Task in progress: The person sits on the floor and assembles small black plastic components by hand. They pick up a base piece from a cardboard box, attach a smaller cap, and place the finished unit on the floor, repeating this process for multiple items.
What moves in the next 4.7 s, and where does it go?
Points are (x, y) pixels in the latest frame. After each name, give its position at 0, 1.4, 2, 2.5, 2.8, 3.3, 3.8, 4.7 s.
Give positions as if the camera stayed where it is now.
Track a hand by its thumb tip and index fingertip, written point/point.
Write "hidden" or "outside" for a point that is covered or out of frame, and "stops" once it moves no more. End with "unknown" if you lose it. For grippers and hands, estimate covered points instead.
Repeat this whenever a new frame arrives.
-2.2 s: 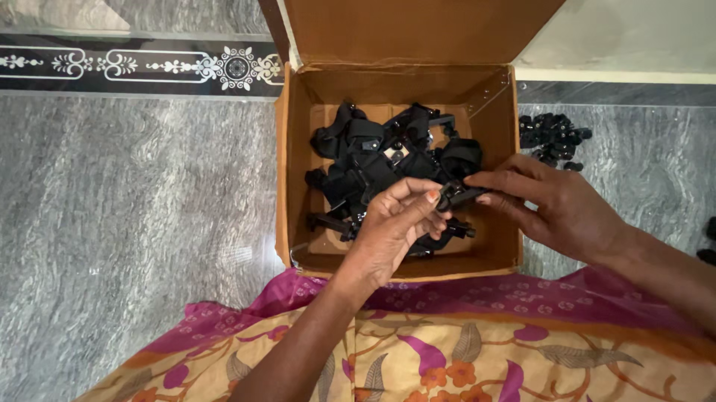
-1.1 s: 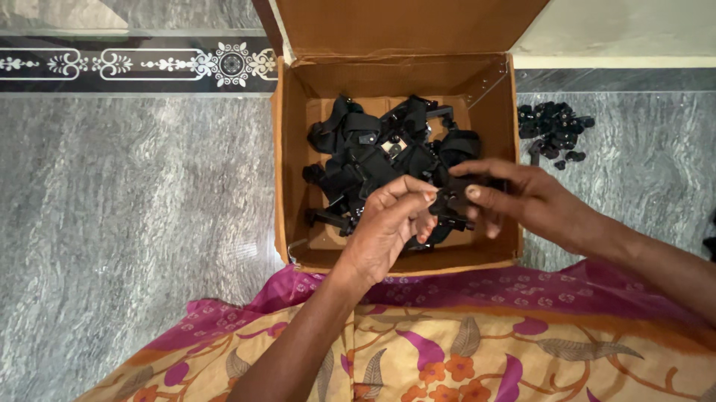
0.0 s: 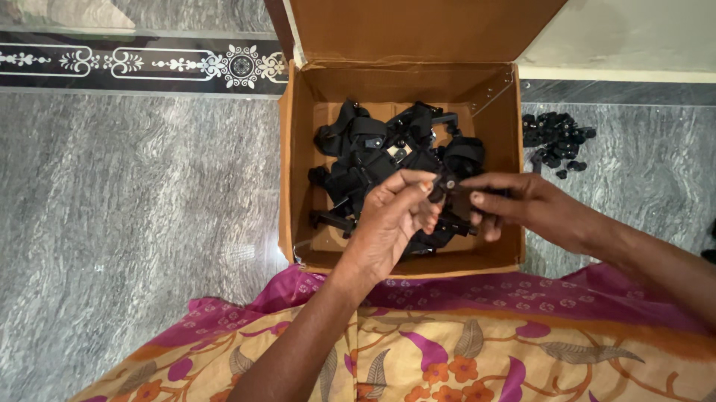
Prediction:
small black plastic mount piece: (445, 186) (466, 150) (553, 152) hidden hidden hidden hidden hidden
small black plastic mount piece: hidden hidden hidden hidden hidden hidden (536, 174) (532, 118)
left hand: (426, 186)/(434, 182) (413, 193)/(421, 181) (414, 198)/(419, 190) (432, 209)/(433, 203) (433, 207)/(432, 202) (432, 204)/(430, 202) (399, 173)/(402, 172) (424, 201)/(426, 189)
right hand: (479, 200)/(460, 194) (494, 148)/(480, 141) (569, 153)/(566, 147) (539, 176)/(525, 164) (564, 159)/(546, 150) (542, 176)/(526, 164) (536, 187)/(529, 184) (559, 110)/(541, 107)

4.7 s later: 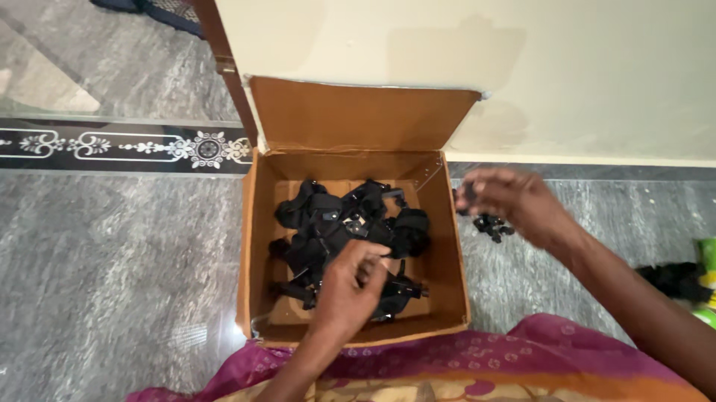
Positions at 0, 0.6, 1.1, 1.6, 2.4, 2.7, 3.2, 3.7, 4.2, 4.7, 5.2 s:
small black plastic mount piece: (467, 195) (417, 267) (412, 273) (414, 273) (421, 274) (421, 275) (413, 270) (410, 263) (514, 200) hidden hidden
left hand: (384, 265)/(385, 255) (416, 285)/(412, 258) (405, 272)/(410, 274) (408, 278)/(411, 281) (413, 279)/(416, 276) (421, 285)/(415, 267) (413, 281)/(408, 259) (398, 272)/(398, 254) (400, 270)/(402, 265) (397, 274)/(399, 271) (397, 275)/(399, 274)
right hand: (484, 190)/(472, 187) (436, 273)/(415, 247) (431, 265)/(417, 272) (430, 275)/(416, 270) (435, 282)/(421, 265) (434, 279)/(424, 266) (434, 276)/(419, 260) (431, 259)/(421, 256) (519, 195)/(516, 193) (501, 234)/(494, 221) (501, 248)/(496, 234)

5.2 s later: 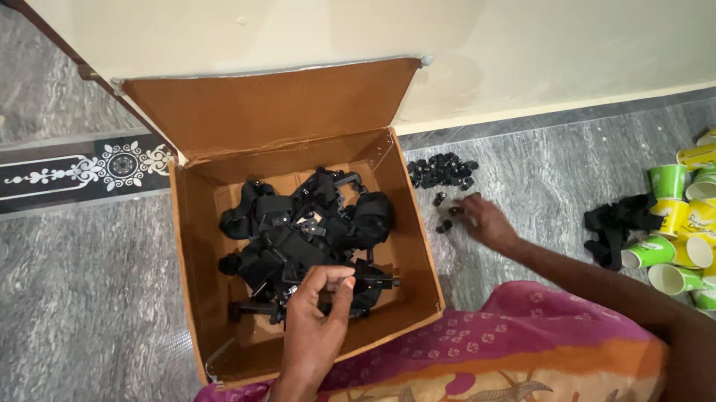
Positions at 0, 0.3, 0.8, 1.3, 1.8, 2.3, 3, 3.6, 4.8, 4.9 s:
small black plastic mount piece: hidden hidden hidden hidden hidden (392, 230) (371, 280) (368, 272) (377, 272) (380, 272)
left hand: (349, 280)/(351, 277) (350, 279)/(352, 276) (336, 271)/(336, 265) (334, 273)/(335, 267) (337, 271)/(337, 266) (374, 283)/(355, 247) (375, 301)/(374, 265) (373, 299)/(364, 264) (367, 289)/(370, 269) (365, 292)/(369, 272)
right hand: (461, 216)/(455, 202) (464, 179)/(456, 159) (458, 197)/(442, 180) (439, 194)/(433, 192) (431, 188)/(430, 182) (406, 232)/(393, 225) (396, 285)/(385, 265) (390, 274)/(375, 272) (394, 247)/(379, 268) (397, 247)/(378, 265)

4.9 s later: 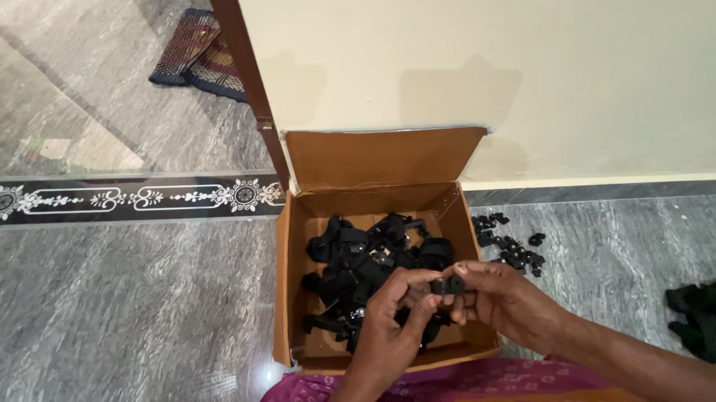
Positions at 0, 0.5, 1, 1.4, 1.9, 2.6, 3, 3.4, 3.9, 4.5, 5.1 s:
left hand: (436, 296)/(439, 282) (428, 293)/(429, 264) (434, 293)/(434, 275) (434, 295)/(434, 274) (436, 290)/(434, 269) (428, 294)/(435, 275) (429, 294)/(439, 284) (436, 294)/(440, 273) (439, 294)/(438, 273) (437, 289)/(434, 270) (440, 294)/(434, 280)
right hand: (462, 269)/(445, 283) (462, 281)/(447, 270) (456, 289)/(444, 272) (450, 299)/(439, 272) (452, 303)/(447, 274) (447, 307)/(448, 280) (448, 306)/(439, 282) (451, 301)/(447, 271) (452, 296)/(443, 264) (450, 298)/(441, 274) (450, 293)/(435, 274)

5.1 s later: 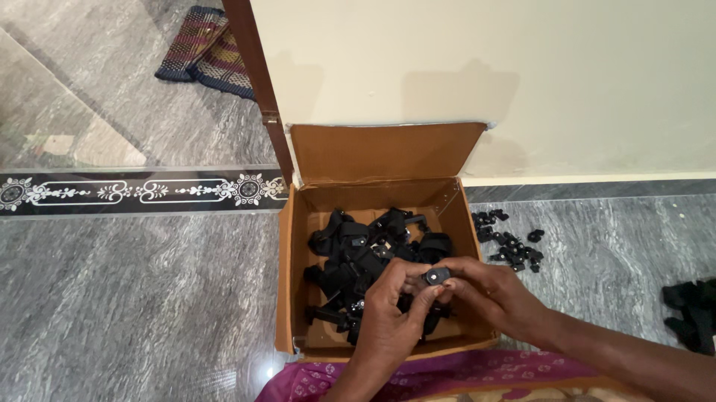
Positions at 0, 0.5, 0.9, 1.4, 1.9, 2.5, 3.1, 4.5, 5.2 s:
small black plastic mount piece: (437, 275) (439, 271) (438, 274) (439, 274) (436, 283) (438, 291) (426, 280) hidden hidden
left hand: (439, 288)/(434, 275) (439, 286)/(439, 262) (437, 286)/(434, 269) (435, 284)/(439, 280) (438, 296)/(434, 292) (446, 305)/(432, 317) (422, 290)/(422, 288) (404, 288)/(405, 281) (429, 282)/(427, 264)
right hand: (450, 288)/(434, 269) (452, 281)/(440, 259) (453, 284)/(441, 274) (455, 271)/(440, 279) (447, 284)/(440, 286) (450, 292)/(444, 295) (441, 279)/(427, 276) (487, 268)/(483, 257) (458, 258)/(444, 239)

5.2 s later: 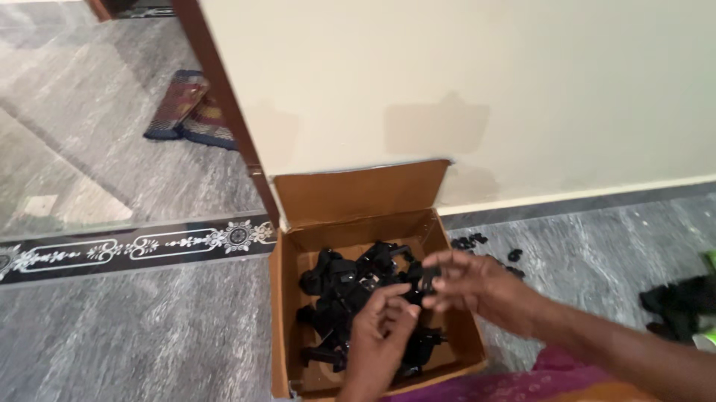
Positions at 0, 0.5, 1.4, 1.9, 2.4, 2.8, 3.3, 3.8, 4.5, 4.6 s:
small black plastic mount piece: (428, 280) (406, 292) (413, 298) (411, 300) (414, 302) (415, 304) (418, 309) (419, 313) (425, 314) (425, 314)
left hand: (415, 309)/(411, 292) (408, 299)/(404, 282) (413, 311)/(410, 287) (398, 300)/(406, 300) (393, 296)/(406, 293) (416, 317)/(413, 293) (420, 317)/(411, 300) (420, 321)/(409, 315) (414, 325)/(416, 307) (413, 324)/(416, 307)
right hand: (438, 284)/(425, 267) (424, 297)/(416, 284) (432, 301)/(422, 293) (425, 322)/(413, 291) (431, 312)/(421, 289) (434, 315)/(426, 292) (437, 315)/(430, 299) (437, 322)/(434, 292) (445, 316)/(431, 301) (445, 315)/(429, 302)

